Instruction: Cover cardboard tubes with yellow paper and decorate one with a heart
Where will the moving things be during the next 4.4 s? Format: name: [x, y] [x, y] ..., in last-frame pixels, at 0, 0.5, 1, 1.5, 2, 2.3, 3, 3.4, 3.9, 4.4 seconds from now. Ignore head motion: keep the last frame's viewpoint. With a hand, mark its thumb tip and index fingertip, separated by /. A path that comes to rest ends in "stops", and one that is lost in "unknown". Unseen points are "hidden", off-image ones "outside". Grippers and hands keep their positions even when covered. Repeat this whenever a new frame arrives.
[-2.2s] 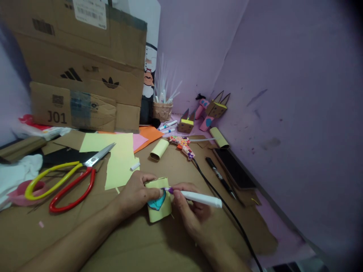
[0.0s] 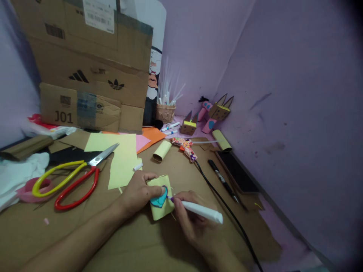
flattened yellow paper-covered tube: [161, 198] [161, 197] [160, 198] [158, 196] [150, 188] [164, 171] [167, 167] [165, 169] [162, 173] [161, 175]
blue paper heart: [159, 198] [160, 197] [159, 198] [155, 196] [150, 188] [162, 170] [142, 170] hidden hidden hidden
white marker with purple tip: [197, 209] [193, 212] [191, 214] [212, 191] [176, 176] [189, 170] [192, 167] [191, 168] [197, 166] [200, 172]
left hand: [165, 190]/[163, 192] [165, 190]/[163, 191] [165, 190]/[163, 191] [162, 190]/[159, 192] [156, 183]/[157, 177] [155, 171]/[149, 169] [135, 167]/[134, 171] [156, 174]/[155, 171] [160, 186]/[157, 185] [155, 185]/[154, 186]
right hand: [177, 203]/[173, 204] [173, 208]/[170, 211] [172, 210]/[168, 215] [195, 185]/[192, 178] [158, 186]/[163, 167] [171, 171]/[178, 158] [176, 169]/[183, 155] [174, 171]/[181, 158] [180, 167]/[188, 152] [183, 167]/[189, 155]

